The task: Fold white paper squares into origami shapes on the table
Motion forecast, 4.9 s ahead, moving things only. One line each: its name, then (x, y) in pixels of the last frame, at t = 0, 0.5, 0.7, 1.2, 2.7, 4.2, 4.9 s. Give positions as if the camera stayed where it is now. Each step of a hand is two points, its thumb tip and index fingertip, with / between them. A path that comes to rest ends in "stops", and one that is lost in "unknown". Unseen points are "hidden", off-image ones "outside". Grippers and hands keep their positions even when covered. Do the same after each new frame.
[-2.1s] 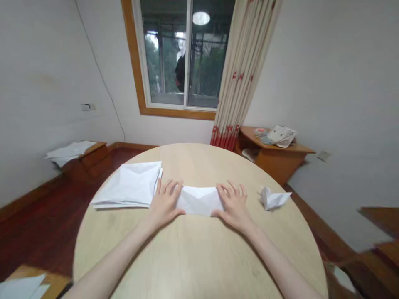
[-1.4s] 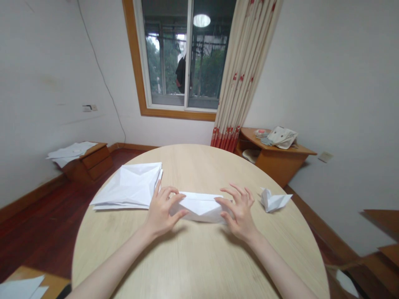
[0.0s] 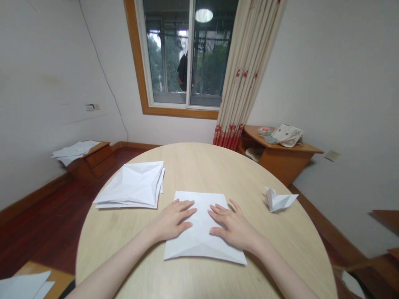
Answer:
white paper square: (201, 223) (204, 225) (205, 225) (206, 220) (200, 211) stops
left hand: (191, 224)/(199, 211) (196, 227)/(202, 216) (197, 231)/(201, 217) (198, 248)/(201, 224) (184, 227)/(187, 225) (184, 205)/(187, 196) (188, 207)/(190, 193)
right hand: (209, 229)/(206, 212) (207, 232)/(206, 207) (207, 230)/(207, 206) (213, 216)/(209, 205) (216, 257)/(205, 221) (225, 211)/(217, 204) (218, 207)/(213, 192)

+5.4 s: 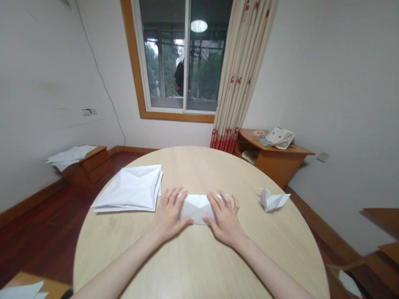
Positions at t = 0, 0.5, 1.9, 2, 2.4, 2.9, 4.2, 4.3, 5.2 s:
left hand: (193, 217)/(188, 192) (193, 217)/(189, 191) (190, 219)/(195, 205) (189, 219)/(194, 205) (184, 218)/(189, 203) (180, 219)/(182, 198) (180, 217)/(182, 182) (180, 213)/(182, 182) (184, 208)/(189, 198)
right hand: (207, 215)/(206, 194) (204, 217)/(205, 194) (204, 219)/(203, 203) (205, 220)/(203, 203) (214, 221)/(212, 201) (219, 223)/(218, 198) (219, 212)/(215, 193) (219, 209)/(215, 193) (221, 206)/(213, 197)

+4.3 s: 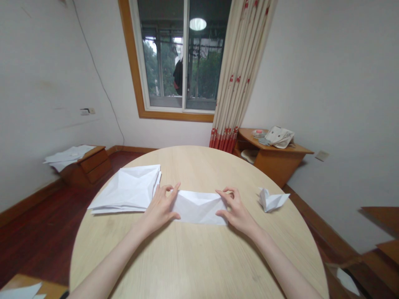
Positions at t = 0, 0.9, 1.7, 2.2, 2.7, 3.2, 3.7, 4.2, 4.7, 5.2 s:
left hand: (179, 214)/(180, 182) (182, 209)/(188, 198) (183, 209)/(184, 212) (189, 219)/(192, 210) (188, 218)/(192, 199) (186, 220)/(194, 199) (173, 217)/(194, 197) (183, 210)/(184, 194) (182, 210)/(187, 209) (183, 212)/(193, 208)
right hand: (218, 209)/(214, 193) (220, 206)/(212, 197) (222, 206)/(212, 203) (222, 208)/(214, 209) (222, 209)/(213, 208) (221, 209)/(209, 202) (220, 208)/(212, 196) (220, 209)/(216, 197) (220, 213)/(212, 204) (212, 210)/(202, 203)

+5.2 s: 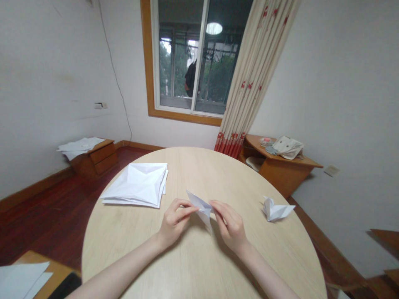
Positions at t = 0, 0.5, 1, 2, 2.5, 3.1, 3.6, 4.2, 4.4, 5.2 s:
white paper square: (203, 210) (201, 212) (204, 214) (203, 215) (202, 209) (200, 216) (200, 222) (199, 222) (199, 222) (199, 227)
left hand: (189, 211)/(199, 208) (190, 210)/(196, 205) (194, 216)/(199, 211) (191, 213)/(191, 199) (188, 204)/(184, 194) (187, 203)/(187, 197) (188, 208)/(190, 197) (193, 218)/(195, 219) (194, 223)/(195, 223) (191, 216)/(195, 221)
right hand: (217, 212)/(208, 204) (210, 216)/(204, 206) (211, 219)/(207, 214) (220, 213)/(215, 212) (220, 208)/(217, 200) (215, 210)/(216, 203) (211, 218)/(202, 208) (202, 226)/(197, 213) (203, 227)/(198, 213) (203, 255)/(198, 220)

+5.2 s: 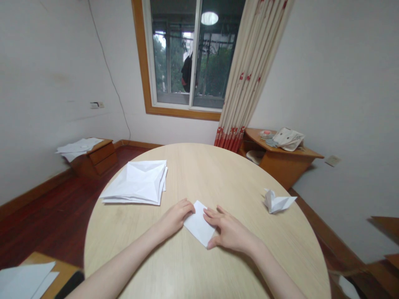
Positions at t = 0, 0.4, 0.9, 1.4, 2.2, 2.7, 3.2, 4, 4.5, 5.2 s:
left hand: (192, 212)/(197, 217) (194, 214)/(199, 215) (199, 240)/(199, 193) (202, 241)/(205, 201) (202, 241)/(201, 199) (205, 242)/(202, 208) (202, 244)/(199, 212) (202, 242)/(199, 201) (201, 242)/(200, 208) (200, 242)/(201, 210)
right hand: (205, 250)/(200, 215) (202, 245)/(198, 217) (201, 229)/(198, 214) (202, 227)/(199, 213) (209, 217)/(205, 215) (214, 205)/(213, 205) (215, 204)/(213, 203) (216, 208)/(208, 205) (211, 209)/(204, 206) (210, 212)/(202, 210)

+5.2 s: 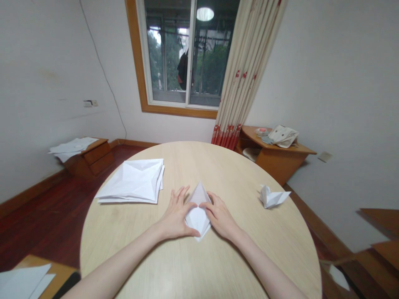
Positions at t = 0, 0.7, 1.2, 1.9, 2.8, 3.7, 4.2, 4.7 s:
left hand: (198, 238)/(198, 207) (200, 238)/(192, 208) (202, 238)/(191, 209) (200, 238)/(191, 209) (198, 224)/(194, 212) (196, 217)/(193, 217) (191, 213)/(190, 217) (192, 213)/(190, 218)
right hand: (207, 209)/(199, 207) (209, 208)/(204, 208) (211, 209)/(206, 209) (217, 213)/(204, 207) (215, 209)/(209, 209) (212, 213)/(208, 216) (206, 216)/(205, 219) (207, 212)/(204, 216)

